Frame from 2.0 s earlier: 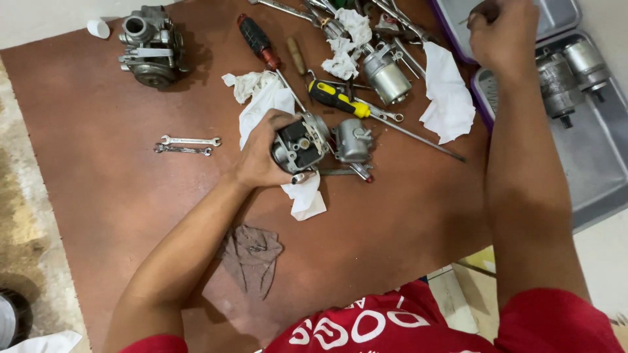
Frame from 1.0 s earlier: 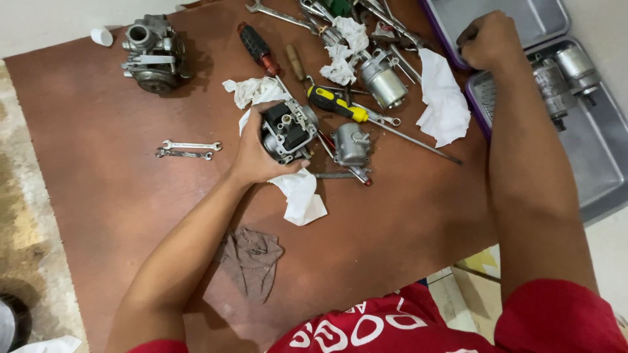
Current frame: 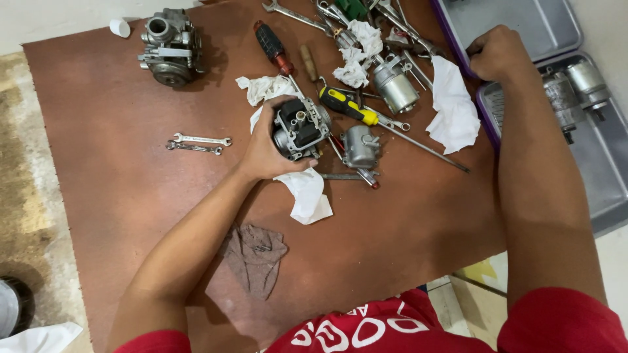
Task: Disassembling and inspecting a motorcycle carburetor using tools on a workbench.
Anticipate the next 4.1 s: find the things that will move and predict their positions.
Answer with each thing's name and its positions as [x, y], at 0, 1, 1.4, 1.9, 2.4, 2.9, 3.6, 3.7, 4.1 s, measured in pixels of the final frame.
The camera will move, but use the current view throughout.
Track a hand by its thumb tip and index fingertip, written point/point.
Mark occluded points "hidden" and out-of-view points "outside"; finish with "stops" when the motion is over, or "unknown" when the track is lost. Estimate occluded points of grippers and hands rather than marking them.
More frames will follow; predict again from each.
open carburetor body with black floats: [300, 128] [272, 107] [295, 132] [302, 141] [304, 142] [305, 145] [303, 142] [302, 142] [292, 127]
small screwdriver with clear handle and red cap: [359, 171] [359, 171] [359, 171] [359, 171] [359, 171] [356, 172] [336, 167] [336, 163] [353, 128]
left hand: [312, 162]/[293, 99] [279, 130]/[255, 87] [308, 163]/[288, 103] [309, 171]/[295, 117] [307, 172]/[295, 122] [308, 174]/[297, 126] [307, 170]/[293, 124] [308, 170]/[293, 124] [306, 154]/[271, 93]
right hand: [485, 66]/[471, 53] [336, 131]/[339, 124] [338, 146]/[342, 133] [340, 146]/[341, 131] [343, 151]/[342, 132] [345, 141]/[342, 128] [343, 126]/[345, 128] [344, 123]/[344, 121] [357, 102]/[350, 102]

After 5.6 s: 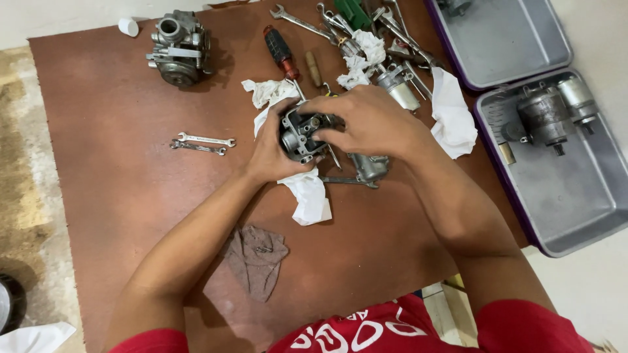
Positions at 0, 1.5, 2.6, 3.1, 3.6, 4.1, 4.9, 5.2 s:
small screwdriver with clear handle and red cap: [336, 122] [365, 107] [339, 123] [383, 106] [348, 121] [325, 123] [310, 126] [313, 120]
right hand: [319, 133]/[305, 110] [352, 137]/[337, 87] [319, 146]/[308, 115] [384, 66]/[374, 31] [361, 134]/[359, 109] [351, 126]/[360, 128] [329, 114]/[308, 99] [312, 109]/[303, 98]

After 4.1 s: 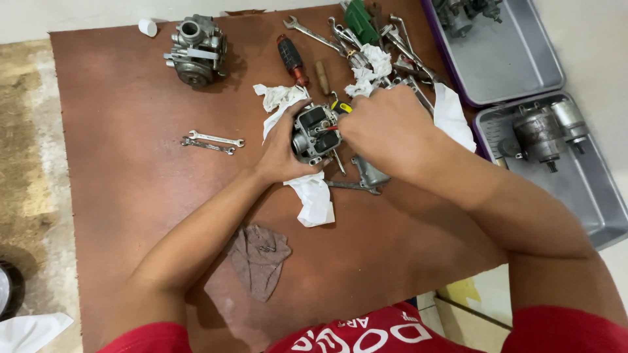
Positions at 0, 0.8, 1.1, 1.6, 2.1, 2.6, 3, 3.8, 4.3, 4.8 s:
open carburetor body with black floats: [315, 133] [316, 136] [313, 136] [312, 140] [315, 134] [314, 136] [313, 137] [321, 148] [317, 149] [315, 149]
small screwdriver with clear handle and red cap: [336, 126] [325, 125] [330, 118] [338, 105] [349, 89] [338, 111] [339, 108] [396, 113] [386, 120] [377, 122]
left hand: [326, 164]/[309, 100] [323, 161]/[308, 106] [323, 160]/[310, 109] [327, 163]/[310, 116] [327, 163]/[309, 100] [328, 161]/[309, 101] [329, 163]/[312, 103] [320, 172]/[319, 124] stops
right hand: [359, 131]/[368, 133] [342, 116]/[324, 101] [327, 110]/[319, 100] [331, 118]/[305, 103] [306, 69]/[307, 74] [333, 73]/[326, 120] [311, 125]/[318, 96] [379, 137]/[381, 110] [375, 138]/[373, 115] [369, 136]/[363, 117]

